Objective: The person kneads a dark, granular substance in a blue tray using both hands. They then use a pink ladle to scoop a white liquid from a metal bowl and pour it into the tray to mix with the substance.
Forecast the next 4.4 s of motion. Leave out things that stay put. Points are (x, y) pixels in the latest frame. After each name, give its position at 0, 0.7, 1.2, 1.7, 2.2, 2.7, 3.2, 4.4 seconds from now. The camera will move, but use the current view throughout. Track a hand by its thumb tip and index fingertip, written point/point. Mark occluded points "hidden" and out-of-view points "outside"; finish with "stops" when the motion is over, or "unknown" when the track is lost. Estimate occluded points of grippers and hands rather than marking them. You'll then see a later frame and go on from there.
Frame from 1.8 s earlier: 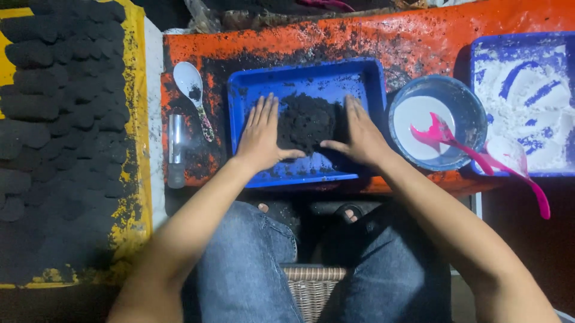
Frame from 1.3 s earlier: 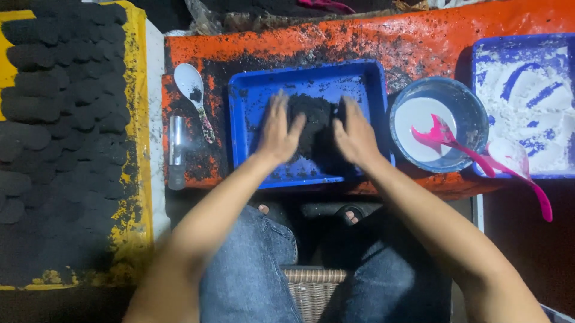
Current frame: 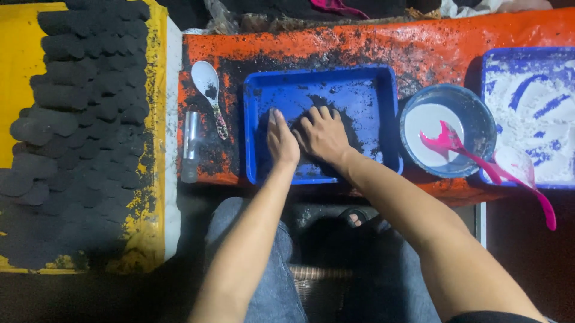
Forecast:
left hand: (276, 113)/(273, 111) (294, 110)/(288, 106) (295, 106)/(287, 104) (294, 105)/(286, 105) (294, 103)/(285, 104) (298, 108)/(295, 105) (303, 106)/(308, 102) (287, 103)/(299, 100)
right hand: (299, 135)/(307, 125) (305, 124)/(309, 126) (313, 117)/(308, 105) (306, 141)/(314, 124) (305, 125)/(317, 124) (337, 112)/(344, 92) (309, 130)/(315, 99) (304, 127)/(315, 127)

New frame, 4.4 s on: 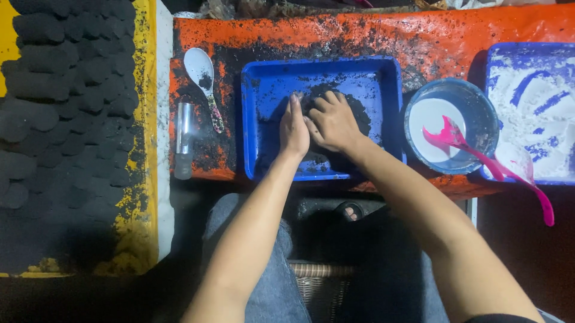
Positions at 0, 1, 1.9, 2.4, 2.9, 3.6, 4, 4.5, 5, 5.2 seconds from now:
left hand: (291, 96)/(301, 93) (295, 99)/(310, 93) (298, 100)/(314, 95) (311, 107)/(316, 102) (317, 106)/(318, 102) (331, 136)/(315, 110) (317, 131)/(322, 122) (312, 134)/(315, 122) (331, 138)/(293, 114) (333, 119)/(317, 100)
right hand: (306, 121)/(316, 122) (306, 123)/(309, 101) (311, 124)/(323, 117) (325, 130)/(325, 101) (324, 121)/(333, 117) (333, 119)/(344, 93) (322, 118)/(328, 86) (321, 114)/(329, 115) (348, 105)/(357, 88) (334, 115)/(341, 92)

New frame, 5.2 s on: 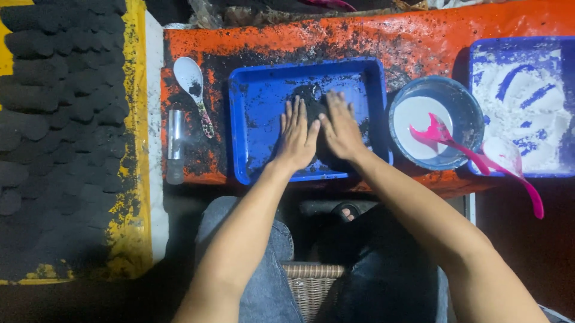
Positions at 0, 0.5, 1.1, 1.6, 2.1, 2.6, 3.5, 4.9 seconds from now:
dark granular mixture: (314, 121) (310, 132) (311, 136) (310, 137) (311, 138) (311, 137) (313, 131) (306, 129)
left hand: (318, 120)/(303, 103) (302, 103)/(304, 91) (306, 117)/(300, 112) (302, 123)/(305, 118) (291, 118)/(294, 116) (281, 104)/(291, 110) (299, 106)/(303, 107) (270, 96)/(285, 107)
right hand: (320, 117)/(326, 94) (307, 113)/(301, 94) (312, 120)/(310, 114) (318, 120)/(311, 116) (294, 153)/(299, 109) (305, 123)/(309, 123) (300, 148)/(308, 95) (314, 133)/(313, 110)

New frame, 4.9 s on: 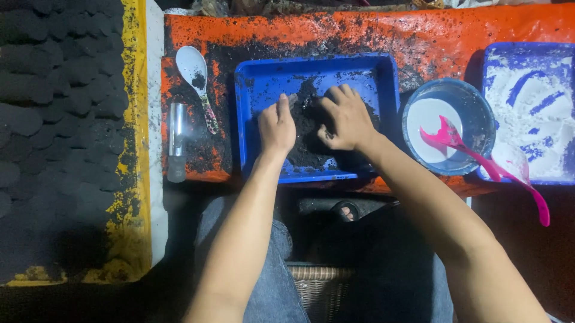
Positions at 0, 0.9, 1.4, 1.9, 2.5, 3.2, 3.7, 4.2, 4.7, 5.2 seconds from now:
dark granular mixture: (316, 128) (324, 130) stops
left hand: (283, 93)/(295, 104) (296, 99)/(306, 112) (316, 118)/(306, 100) (324, 140)/(321, 117) (316, 125)/(310, 112) (310, 132)/(304, 123) (313, 128)/(304, 118) (303, 103)/(295, 103) (299, 108)/(297, 108) (301, 117)/(303, 106)
right hand: (323, 132)/(323, 107) (304, 130)/(318, 126) (328, 114)/(344, 88) (326, 130)/(326, 104) (333, 117)/(330, 110) (336, 122)/(328, 115) (333, 111)/(330, 109) (295, 151)/(299, 112) (311, 115)/(315, 118) (317, 134)/(319, 103)

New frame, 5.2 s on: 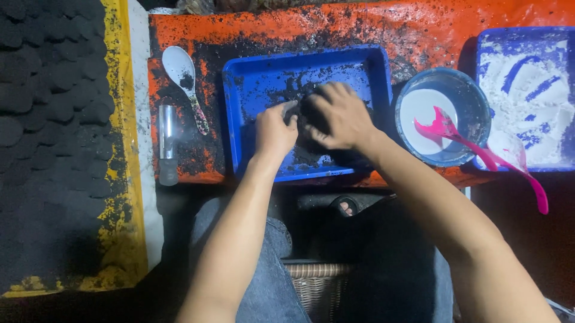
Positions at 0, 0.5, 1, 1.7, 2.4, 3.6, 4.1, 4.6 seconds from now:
left hand: (293, 114)/(294, 103) (299, 121)/(297, 110) (296, 118)/(295, 111) (285, 109)/(292, 101) (306, 121)/(308, 108) (306, 108)/(299, 108) (297, 103)/(294, 104) (279, 94)/(277, 101)
right hand: (310, 131)/(311, 99) (306, 138)/(310, 88) (315, 118)/(317, 114) (318, 131)/(319, 102) (322, 112)/(316, 95) (326, 116)/(322, 108) (318, 104)/(314, 97) (290, 132)/(292, 97)

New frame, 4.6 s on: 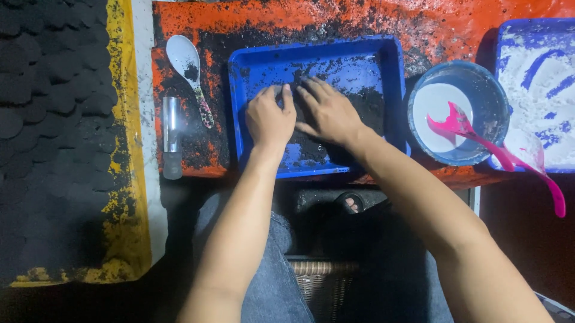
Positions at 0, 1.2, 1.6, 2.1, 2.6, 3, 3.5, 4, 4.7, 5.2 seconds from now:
left hand: (286, 86)/(284, 94) (323, 103)/(309, 85) (302, 95)/(305, 83) (299, 89)/(299, 84) (295, 89)/(297, 84) (296, 90)/(298, 85) (298, 88)/(299, 87) (305, 102)/(305, 93) (322, 112)/(303, 89) (320, 102)/(312, 79)
right hand: (296, 126)/(299, 89) (329, 107)/(341, 77) (333, 87)/(336, 64) (314, 111)/(313, 99) (326, 102)/(319, 98) (330, 112)/(326, 111) (331, 112)/(327, 113) (330, 112)/(325, 112) (325, 115)/(347, 92) (325, 109)/(319, 86)

